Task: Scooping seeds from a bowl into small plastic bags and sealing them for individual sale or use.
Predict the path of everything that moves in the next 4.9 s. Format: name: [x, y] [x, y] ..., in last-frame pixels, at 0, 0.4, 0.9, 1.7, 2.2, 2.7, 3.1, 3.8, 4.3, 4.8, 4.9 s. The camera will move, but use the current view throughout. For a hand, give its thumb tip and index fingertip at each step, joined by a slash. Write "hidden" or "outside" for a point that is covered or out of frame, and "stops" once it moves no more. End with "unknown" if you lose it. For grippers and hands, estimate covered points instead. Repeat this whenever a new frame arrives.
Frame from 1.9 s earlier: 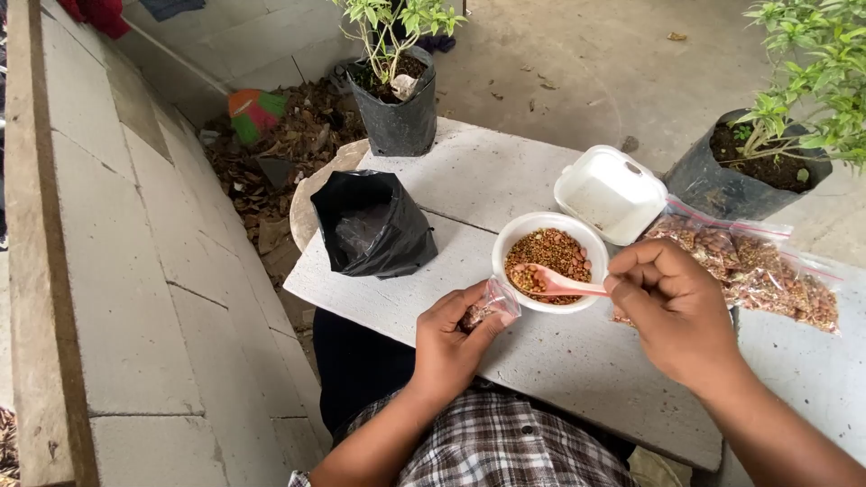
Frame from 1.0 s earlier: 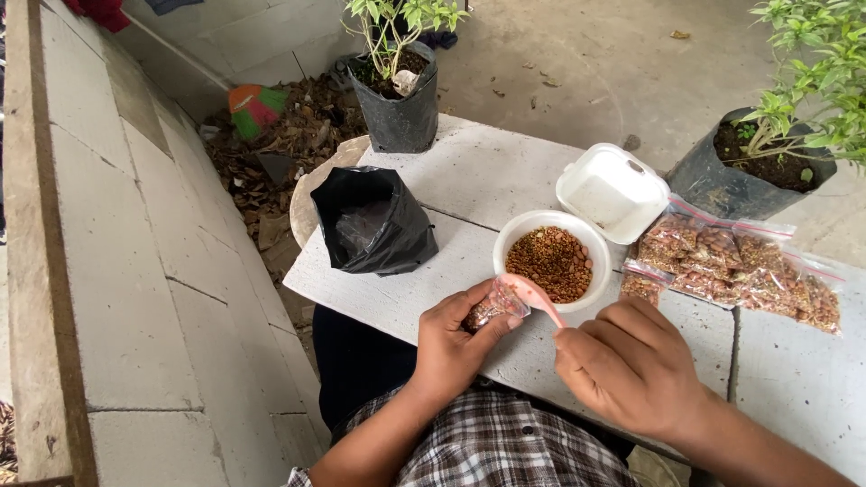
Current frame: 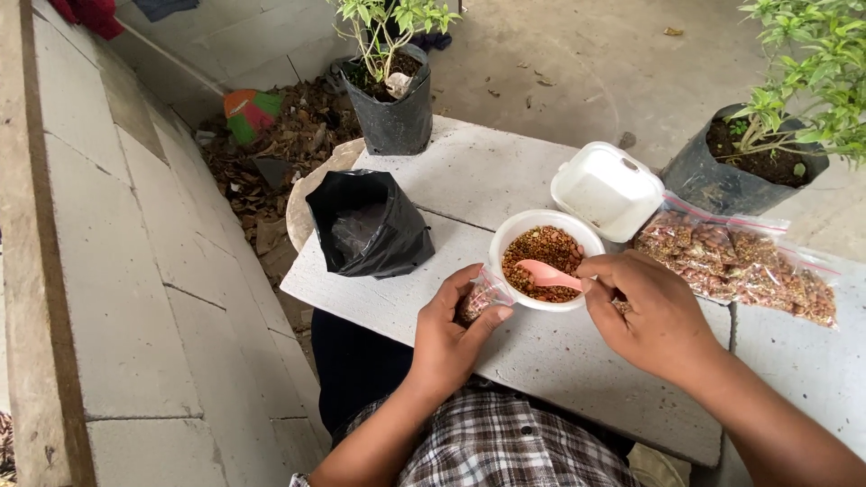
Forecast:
pink plastic spoon: [558, 277] [557, 289] [558, 275] [548, 285] [528, 294] [554, 254] [542, 270] [553, 283] [559, 270] [547, 282] [544, 286]
right hand: [588, 279]/[576, 263] [594, 296]/[573, 282] [599, 277]/[595, 262] [595, 295]/[591, 278] [562, 325]/[554, 321] [581, 268]/[573, 263] [569, 283]/[557, 277] [593, 281]/[588, 267] [601, 275]/[599, 262] [592, 288]/[593, 280] [586, 299]/[582, 293]

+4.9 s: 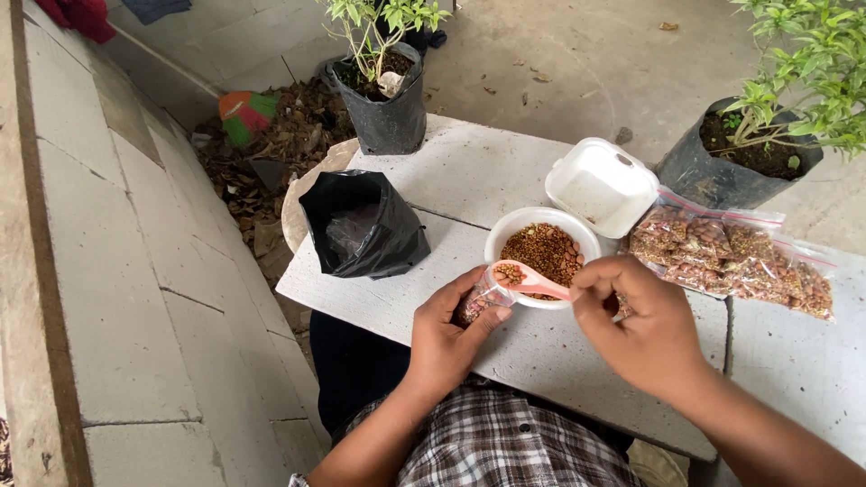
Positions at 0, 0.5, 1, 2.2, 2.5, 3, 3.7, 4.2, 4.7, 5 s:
pink plastic spoon: [539, 283] [544, 264] [557, 270] [538, 277] [532, 269] [555, 267] [552, 275] stops
small zip bag of seeds: [482, 298] [481, 298] [479, 295] [481, 295] [479, 295] [463, 260] [459, 286] [450, 295] [453, 256] [423, 257]
left hand: [507, 313]/[486, 266] [507, 312]/[484, 267] [502, 309]/[484, 265] [504, 311]/[485, 265] [501, 312]/[481, 267] [478, 279]/[470, 255] [487, 295]/[471, 272] [468, 314]/[480, 290] [466, 258]/[458, 250] [417, 260]/[442, 251]
right hand: [581, 296]/[576, 290] [586, 290]/[586, 311] [589, 287]/[581, 279] [582, 287]/[587, 268] [571, 298]/[577, 302] [580, 278]/[593, 256] [622, 365]/[641, 354] [613, 357]/[635, 342] [632, 344]/[627, 351] [633, 342]/[627, 346]

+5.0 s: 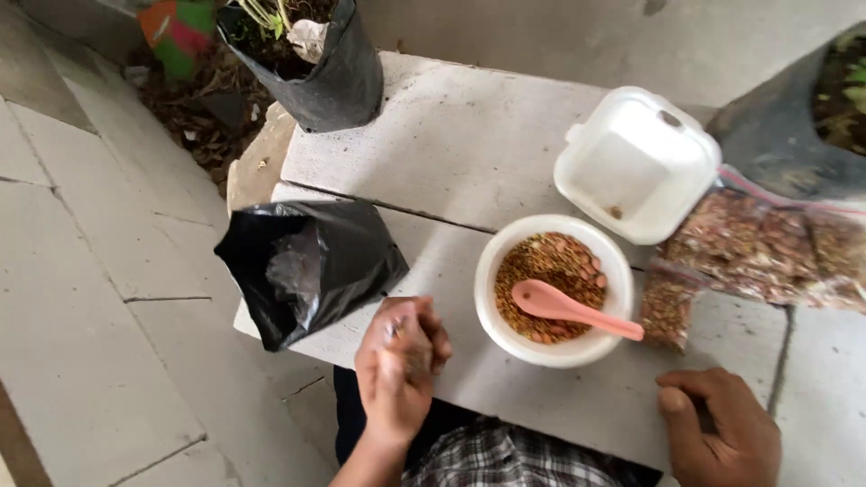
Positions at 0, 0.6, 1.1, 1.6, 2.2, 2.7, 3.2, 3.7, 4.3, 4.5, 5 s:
small zip bag of seeds: [398, 331] outside outside outside [643, 480] outside outside outside [694, 459] [749, 428] [811, 417]
left hand: [388, 350]/[424, 307] outside/[605, 465] outside/[667, 443] [643, 479]/[648, 468] [636, 452]/[639, 447] [638, 457]/[641, 456] [628, 445]/[635, 452] [637, 446]/[641, 441] [657, 486]/[647, 393] [651, 480]/[646, 407] outside/[671, 459]
right hand: [671, 384]/[662, 383] [637, 477]/[623, 414] [699, 485]/[680, 469] [660, 477]/[651, 465] [642, 449]/[637, 433] [648, 441]/[642, 438] [657, 441]/[658, 457] [607, 480]/[626, 410] [651, 455]/[665, 385] [715, 423]/[751, 364] [732, 394]/[763, 341]

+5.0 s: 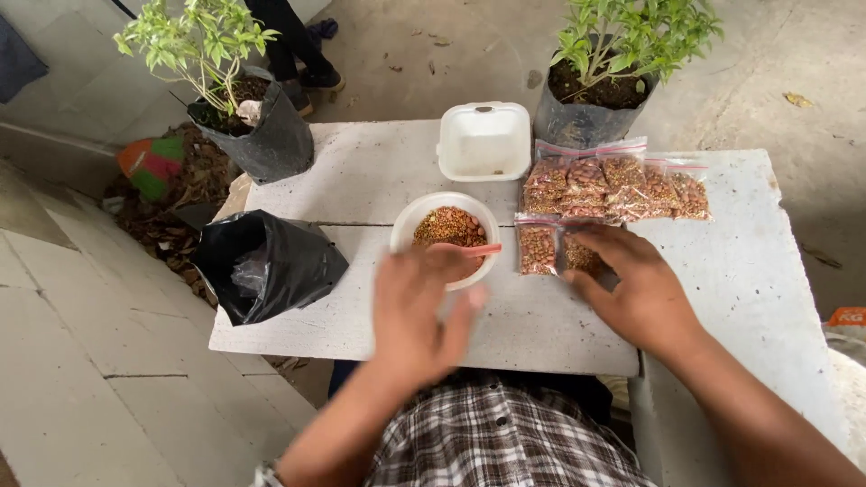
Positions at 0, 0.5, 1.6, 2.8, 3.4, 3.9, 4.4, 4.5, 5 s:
pink plastic spoon: [476, 250] [476, 250] [476, 250] [476, 250] [476, 250] [476, 250] [415, 235] [412, 238] [444, 277]
white bowl of seeds: [445, 235] [445, 235] [445, 235] [445, 235] [445, 235] [445, 242] [398, 223] [395, 224] [434, 262]
white foam tray: [483, 141] [486, 142] [481, 144] [677, 216] [707, 226] [598, 292] [512, 316] [485, 311] [455, 291]
left hand: [481, 291]/[477, 266] [501, 188]/[493, 187] [499, 191]/[491, 187] [703, 295]/[700, 276] [612, 312]/[626, 302] [456, 298]/[436, 271] [407, 280]/[375, 265] [398, 286]/[364, 270] [427, 312]/[400, 294]
right hand: [562, 269]/[571, 230] [554, 277]/[567, 236] [557, 264]/[591, 230] [692, 218]/[694, 220] [732, 223]/[723, 216] [622, 277]/[604, 259] [539, 295]/[535, 270] [512, 295]/[511, 268] [484, 284]/[482, 243]

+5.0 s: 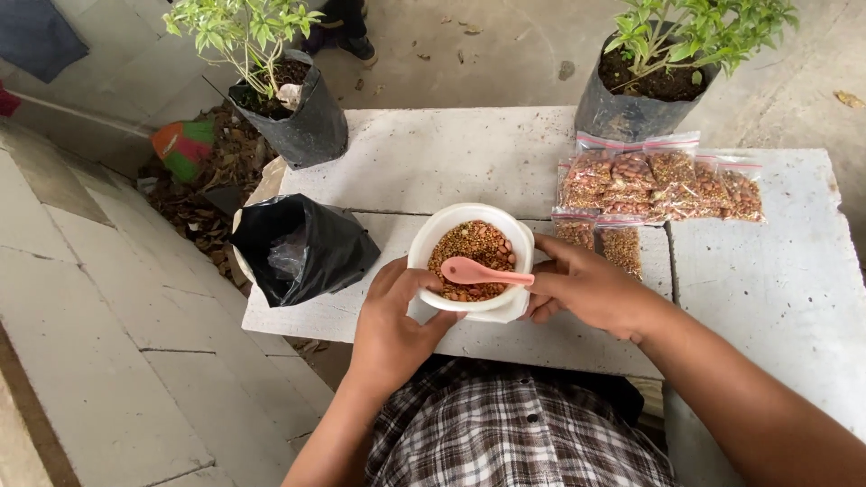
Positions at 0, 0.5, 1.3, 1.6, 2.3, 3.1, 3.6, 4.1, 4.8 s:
pink plastic spoon: [482, 273] [491, 258] [494, 262] [485, 262] [491, 251] [529, 219] [510, 223] [484, 228] [480, 290]
white bowl of seeds: [471, 257] [477, 246] [483, 238] stops
empty clear zip bag: hidden hidden hidden hidden [229, 231] [423, 272] [448, 279] [491, 279] [491, 358]
left hand: [462, 307]/[436, 288] [481, 296]/[451, 278] [291, 281]/[288, 281] [289, 280]/[283, 253] [238, 239]/[221, 254] [421, 263]/[406, 276] [460, 269]/[450, 252] [476, 289]/[466, 273] [490, 335]/[504, 284]
right hand: [521, 282]/[519, 239] [533, 262]/[521, 214] [512, 273]/[510, 254] [502, 266]/[521, 270] [509, 251]/[528, 254] [542, 230]/[522, 242] unknown

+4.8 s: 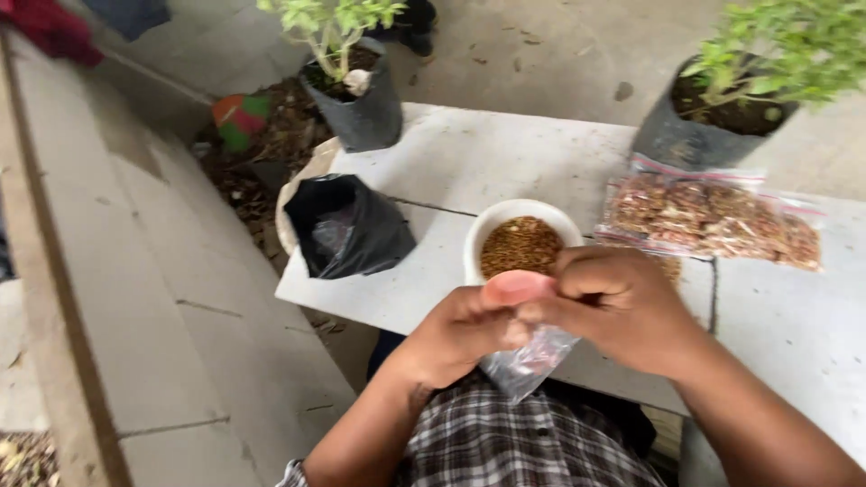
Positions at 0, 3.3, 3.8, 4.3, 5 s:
pink plastic spoon: [528, 288] hidden hidden [556, 239] [529, 291]
empty clear zip bag: [528, 357] hidden hidden hidden [506, 274]

